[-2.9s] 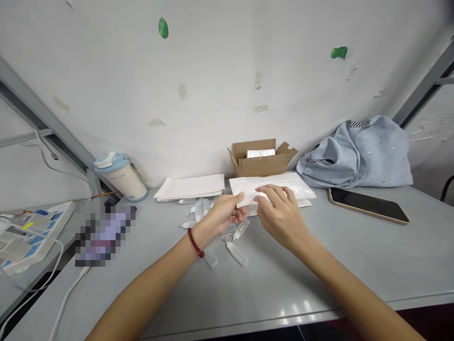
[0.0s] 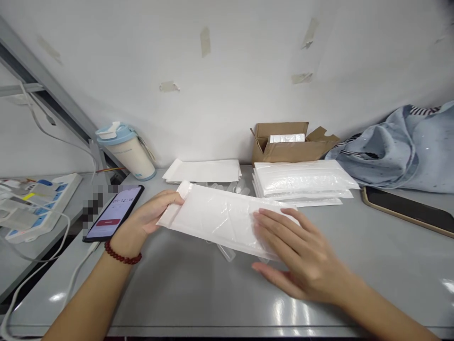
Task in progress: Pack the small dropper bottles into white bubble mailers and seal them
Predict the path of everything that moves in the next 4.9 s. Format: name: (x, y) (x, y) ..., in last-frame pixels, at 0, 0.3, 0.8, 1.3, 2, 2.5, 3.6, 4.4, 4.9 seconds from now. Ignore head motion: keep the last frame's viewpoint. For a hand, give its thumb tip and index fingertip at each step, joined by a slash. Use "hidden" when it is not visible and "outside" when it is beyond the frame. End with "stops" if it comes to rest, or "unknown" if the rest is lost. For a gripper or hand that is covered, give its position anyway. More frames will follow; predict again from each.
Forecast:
white bubble mailer: (227, 220) (237, 240) (277, 251) (295, 238) (295, 239) (296, 239) (293, 237) (291, 237) (291, 242)
small clear dropper bottle: (226, 252) (226, 251) (225, 250) (224, 249) (213, 216) (234, 233) hidden hidden hidden
small clear dropper bottle: (212, 200) (212, 200) (212, 200) (212, 200) (212, 200) (212, 200) (212, 198) (239, 226) hidden
left hand: (187, 201)/(186, 205) (204, 216)/(198, 217) (244, 243)/(247, 245) (227, 222)/(219, 239) (214, 216)/(219, 212) (230, 230)/(239, 221) (214, 214)/(215, 207) (221, 223)/(224, 229) (243, 246)/(252, 247)
right hand: (257, 261)/(255, 230) (250, 301)/(240, 231) (267, 277)/(239, 225) (272, 241)/(254, 207) (265, 242)/(249, 212) (263, 244)/(249, 212) (264, 241)/(249, 211) (265, 239)/(250, 211) (258, 251)/(243, 223)

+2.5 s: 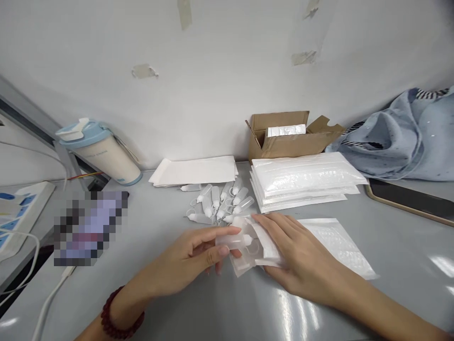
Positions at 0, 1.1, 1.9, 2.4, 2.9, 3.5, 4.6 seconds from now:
white bubble mailer: (304, 246) (302, 248) (299, 247) (300, 254) (298, 258) (296, 256) (303, 254)
small clear dropper bottle: (207, 206) (206, 203) (239, 241) hidden hidden hidden hidden
small clear dropper bottle: (200, 219) (200, 219) (200, 219) (200, 219) (200, 219) (203, 217) (228, 229)
left hand: (229, 245)/(239, 230) (210, 222)/(211, 213) (218, 238)/(222, 244) (246, 265)/(256, 267) (247, 265)/(249, 284) (208, 219)/(210, 226) (233, 243)/(227, 212)
right hand: (268, 255)/(250, 221) (268, 252)/(250, 219) (270, 250)/(252, 220) (262, 264)/(243, 234) (259, 271)/(237, 241) (265, 263)/(242, 232) (265, 256)/(249, 219)

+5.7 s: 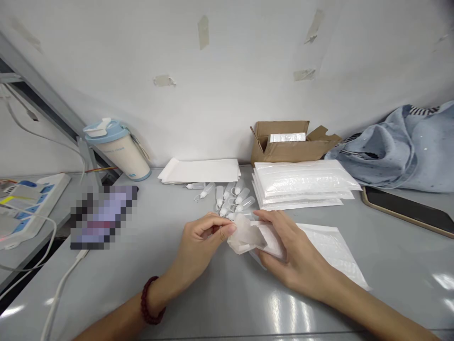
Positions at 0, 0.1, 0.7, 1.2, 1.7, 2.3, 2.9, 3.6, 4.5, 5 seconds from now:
white bubble mailer: (296, 248) (296, 248) (290, 248) (289, 261) (273, 247) (281, 236) (288, 232) (296, 245) (316, 168) (313, 174)
left hand: (233, 225)/(234, 231) (236, 228)/(234, 231) (250, 248)/(250, 260) (254, 267)/(249, 270) (239, 236)/(234, 244) (229, 216)/(227, 234) (234, 246)/(251, 237) (236, 242)/(246, 241) (279, 176)/(271, 186) (255, 173)/(260, 191)
right hand: (264, 248)/(253, 216) (264, 249)/(252, 216) (266, 262)/(247, 227) (267, 287)/(235, 249) (264, 257)/(243, 224) (266, 242)/(245, 228) (265, 243)/(247, 229) (277, 263)/(260, 268) (308, 287)/(277, 274) (286, 255)/(270, 260)

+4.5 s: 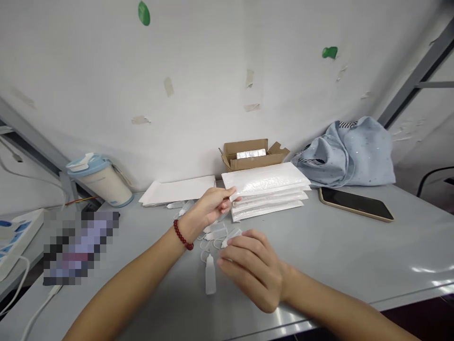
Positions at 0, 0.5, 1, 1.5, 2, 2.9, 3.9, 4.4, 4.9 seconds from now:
white bubble mailer: (266, 178) (265, 183) (263, 185) (269, 184) (269, 184) (263, 183) (249, 185) stops
white bubble mailer: (177, 189) (177, 189) (177, 189) (177, 189) (177, 189) (176, 191) (199, 208) (211, 213) (231, 252)
white bubble mailer: hidden hidden (255, 219) (290, 214) (268, 227) stops
stack of white bubble mailers: (269, 202) (269, 202) (267, 201) (269, 195) (263, 196) (260, 201) (238, 202) stops
left hand: (239, 188)/(231, 197) (220, 188)/(227, 203) (185, 202)/(187, 204) (183, 203)/(186, 199) (183, 202)/(184, 198) (167, 205)/(177, 198) (190, 232)/(197, 229) (172, 223)/(184, 215) (208, 254)/(206, 256)
right hand: (240, 272)/(222, 267) (233, 252)/(220, 257) (252, 214)/(241, 193) (281, 223)/(259, 214) (260, 217)/(263, 208) (270, 191)/(264, 182) (252, 215)/(238, 216) (246, 220)/(230, 206) (233, 274)/(208, 231)

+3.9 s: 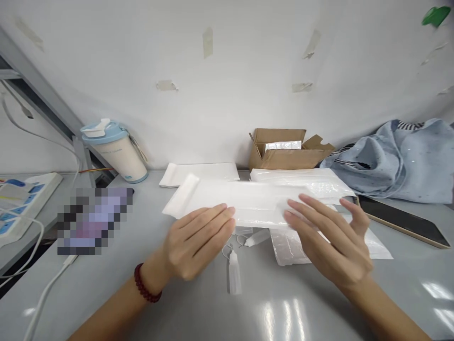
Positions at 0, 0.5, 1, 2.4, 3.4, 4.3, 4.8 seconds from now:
white bubble mailer: (245, 203) (252, 209) (279, 261) (295, 239) (286, 254) (297, 226) (294, 223)
small clear dropper bottle: (234, 274) (234, 274) hidden (237, 223) hidden hidden hidden
left hand: (224, 227)/(233, 225) (198, 211)/(209, 203) (239, 252)/(236, 254) (230, 228)/(231, 221) (229, 249)/(229, 262) (220, 231)/(224, 238) (232, 240)/(233, 240)
right hand: (298, 218)/(286, 217) (285, 221)/(271, 203) (263, 277)/(239, 226) (277, 255)/(255, 215) (271, 278)/(242, 234) (292, 244)/(271, 210) (289, 239)/(269, 205)

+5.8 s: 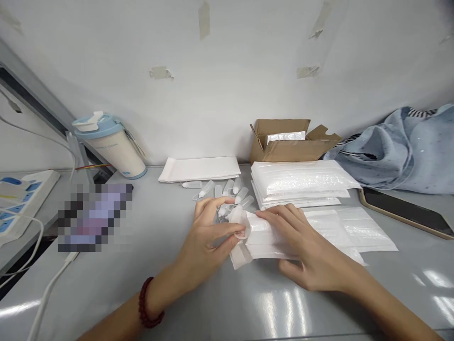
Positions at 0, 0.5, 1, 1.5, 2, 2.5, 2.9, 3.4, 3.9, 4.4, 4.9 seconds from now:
white bubble mailer: (294, 237) (294, 238) (293, 240) (289, 237) (290, 242) (293, 250) (299, 253) (313, 220) (328, 253) (303, 231) (301, 237)
small clear dropper bottle: (268, 243) (268, 243) (268, 243) (268, 243) (268, 243) (268, 243) (268, 243) (268, 243) (257, 233) (231, 235) (255, 246)
left hand: (233, 229)/(245, 231) (246, 249)/(248, 242) (247, 257)/(253, 250) (248, 252)/(240, 244) (249, 252)/(245, 263) (252, 249)/(241, 256) (253, 259)/(242, 261) (256, 248)/(241, 244) (247, 244)/(245, 252) (220, 233)/(210, 245) (251, 245)/(246, 258)
right hand: (285, 258)/(255, 219) (284, 259)/(255, 223) (284, 262)/(253, 228) (282, 263)/(252, 228) (283, 269)/(249, 229) (274, 274)/(246, 226) (271, 275)/(245, 236) (307, 234)/(292, 192) (327, 261)/(327, 223) (279, 251)/(252, 216) (286, 259)/(254, 219)

